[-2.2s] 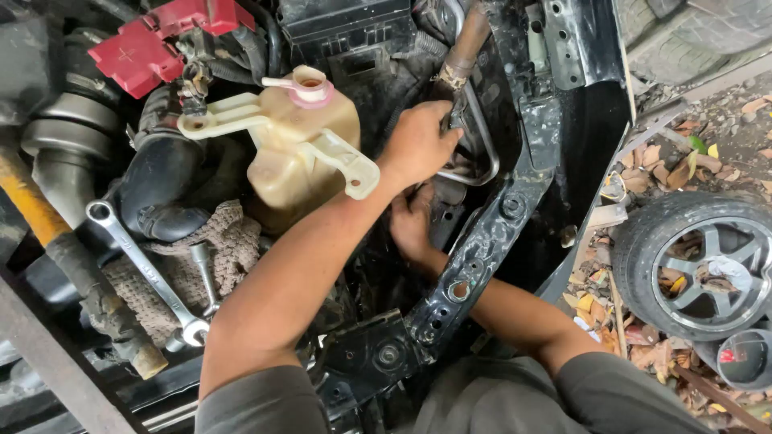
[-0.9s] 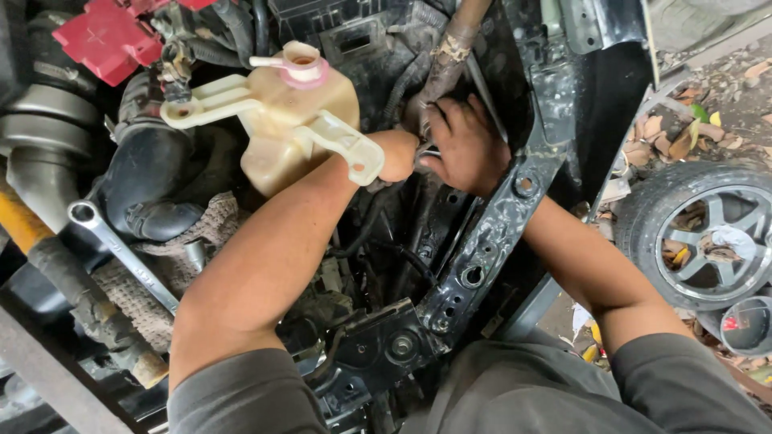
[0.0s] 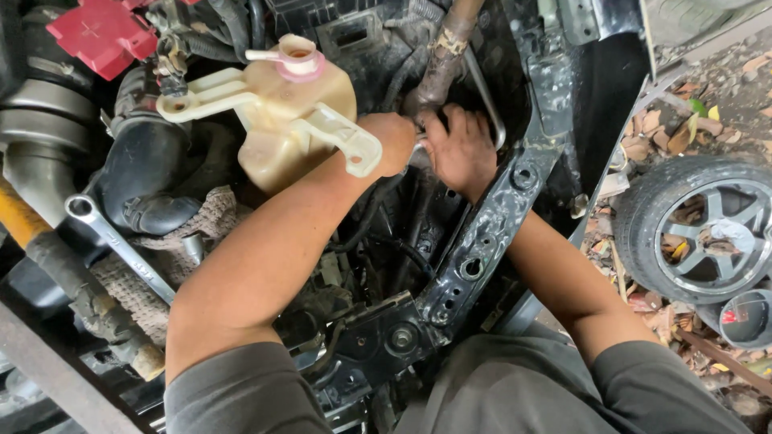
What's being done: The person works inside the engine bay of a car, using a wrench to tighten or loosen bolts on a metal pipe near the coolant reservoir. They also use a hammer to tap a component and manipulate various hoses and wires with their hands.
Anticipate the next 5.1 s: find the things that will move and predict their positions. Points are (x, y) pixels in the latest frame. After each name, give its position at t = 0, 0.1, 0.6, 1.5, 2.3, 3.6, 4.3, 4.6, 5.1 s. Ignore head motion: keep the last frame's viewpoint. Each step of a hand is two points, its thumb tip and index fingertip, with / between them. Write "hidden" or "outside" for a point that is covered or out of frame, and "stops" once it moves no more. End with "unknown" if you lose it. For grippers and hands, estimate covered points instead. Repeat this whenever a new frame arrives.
metal T-handle socket wrench: (421, 136) (423, 133) (427, 136) (442, 138) (429, 134) hidden (430, 135) stops
left hand: (398, 147)/(398, 144) (403, 140)/(402, 141) (406, 111)/(399, 102) (439, 107)/(432, 97) (422, 130)/(416, 134) (417, 146)/(419, 147) (398, 148)/(405, 148) (402, 131)/(402, 130) (404, 134)/(402, 139)
right hand: (421, 146)/(424, 112) (421, 143)/(424, 112) (440, 150)/(436, 115) (445, 175)/(459, 146) (387, 173)/(380, 170) (444, 143)/(440, 103) (447, 150)/(446, 107) (439, 150)/(452, 109) (448, 144)/(444, 112)

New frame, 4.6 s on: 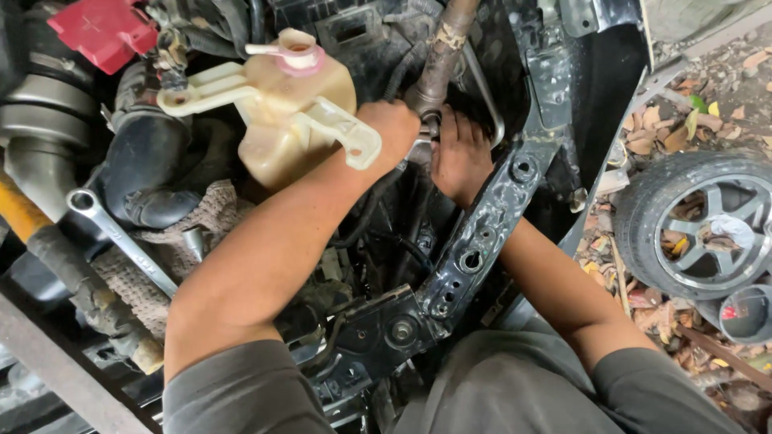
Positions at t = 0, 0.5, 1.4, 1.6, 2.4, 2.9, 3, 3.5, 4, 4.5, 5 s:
metal T-handle socket wrench: (427, 129) (424, 130) (421, 126) (421, 127) (421, 133) (429, 143) (418, 151) (422, 146) (434, 141) (448, 134) (443, 130)
left hand: (399, 128)/(398, 127) (400, 130)/(398, 136) (390, 114)/(387, 107) (398, 89)/(396, 69) (410, 100)/(404, 89) (347, 84)/(338, 81) (345, 82)/(336, 78) (373, 96)/(366, 94) (421, 107)/(418, 105) (436, 130)/(448, 125) (419, 131)/(422, 130)
right hand: (436, 147)/(448, 105) (444, 141)/(441, 108) (423, 137)/(433, 106) (430, 135)/(442, 107) (429, 153)/(435, 122) (417, 160)/(427, 136) (407, 159)/(425, 136) (406, 188)/(413, 161) (442, 180)/(425, 177) (427, 184)/(422, 191) (408, 173)/(399, 170)

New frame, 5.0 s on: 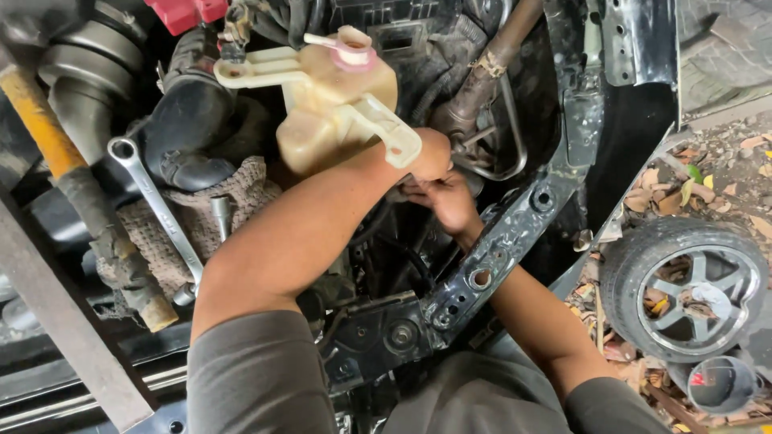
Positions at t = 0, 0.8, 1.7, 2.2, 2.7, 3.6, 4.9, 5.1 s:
metal T-handle socket wrench: (462, 145) (455, 136) (455, 154) (464, 162) (464, 153) (453, 147) (473, 146) (476, 157)
left hand: (439, 141)/(442, 141) (437, 161)/(431, 162) (424, 175)/(434, 155) (442, 149)/(442, 138) (436, 149)/(434, 137) (422, 133)/(418, 118) (463, 117)/(474, 104) (479, 129)/(500, 114)
right hand: (421, 180)/(413, 176) (456, 153)/(464, 119) (457, 159)/(476, 116) (470, 166)/(481, 136) (480, 164)/(484, 130) (477, 167)/(472, 129) (459, 165)/(483, 149) (445, 171)/(458, 156)

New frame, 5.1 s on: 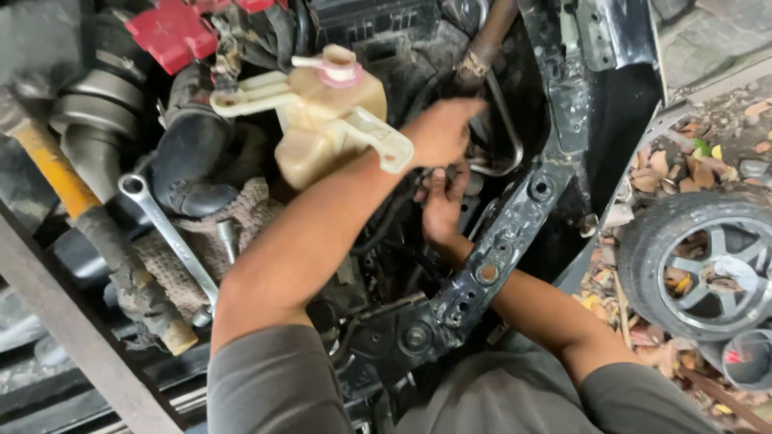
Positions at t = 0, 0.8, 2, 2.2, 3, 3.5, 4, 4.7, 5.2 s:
metal T-handle socket wrench: (464, 154) (466, 152) (442, 146) (448, 142) (442, 146) (443, 147) (447, 140) (456, 151) (455, 152)
left hand: (461, 126)/(480, 110) (467, 135)/(479, 127) (426, 160)/(418, 151) (432, 141)/(421, 134) (426, 121)/(427, 119) (422, 123)/(424, 118) (442, 115)/(447, 104) (440, 113)/(438, 112) (437, 118)/(433, 117)
right hand: (437, 171)/(449, 155) (415, 170)/(402, 170) (442, 155)/(462, 133) (439, 153)/(464, 140) (447, 151)/(462, 123) (452, 160)/(459, 122) (444, 148)/(454, 124) (453, 170)/(478, 159) (430, 201)/(431, 200)

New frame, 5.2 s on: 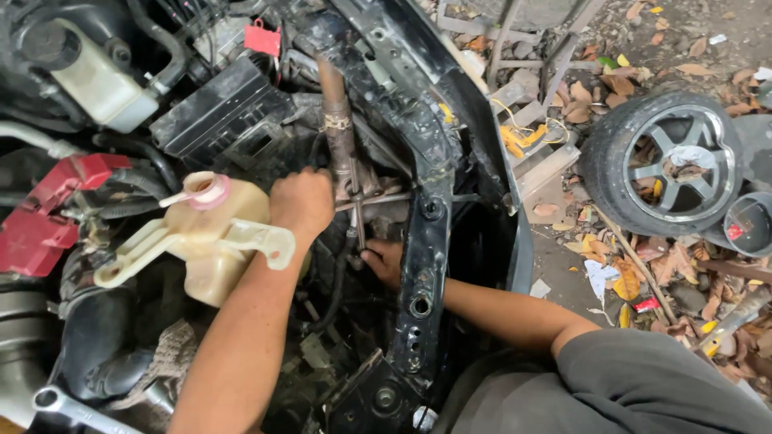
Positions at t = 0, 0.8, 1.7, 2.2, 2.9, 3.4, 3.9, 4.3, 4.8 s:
metal T-handle socket wrench: (358, 205) (353, 200) (337, 201) (336, 203) (325, 205) (329, 197) (325, 203) (350, 207) (349, 200)
left hand: (321, 190)/(319, 190) (348, 213)/(338, 211) (339, 221)/(332, 208) (312, 209)/(316, 196) (293, 202)/(290, 202) (289, 183)/(286, 182) (299, 184)/(286, 178) (327, 172)/(315, 173) (348, 177)/(342, 152)
right hand: (363, 254)/(365, 251) (333, 235)/(335, 232) (345, 192)/(348, 173) (366, 199)/(365, 193) (364, 210)/(352, 186) (349, 232)/(358, 193) (364, 234)/(355, 215) (367, 244)/(360, 235) (336, 240)/(332, 236)

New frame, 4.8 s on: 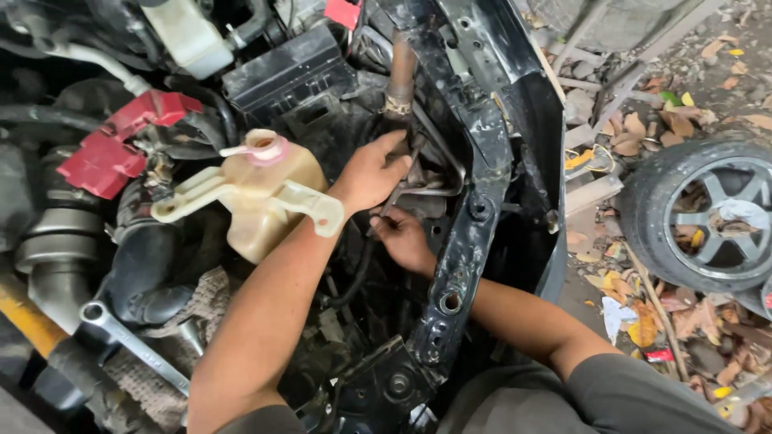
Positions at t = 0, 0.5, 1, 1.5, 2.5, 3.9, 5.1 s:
metal T-handle socket wrench: (399, 184) (395, 186) (389, 198) (386, 189) (389, 191) (391, 194) (413, 202)
left hand: (408, 161)/(406, 135) (374, 211)/(373, 210) (384, 216)/(377, 216) (377, 203)/(369, 204) (365, 198)/(368, 198) (631, 323)/(612, 313) (478, 211)/(446, 203)
right hand: (375, 222)/(372, 217) (396, 228)/(393, 221) (395, 205)/(390, 171) (390, 199)/(390, 160) (398, 193)/(405, 155) (418, 228)/(417, 184) (448, 235)/(443, 197)

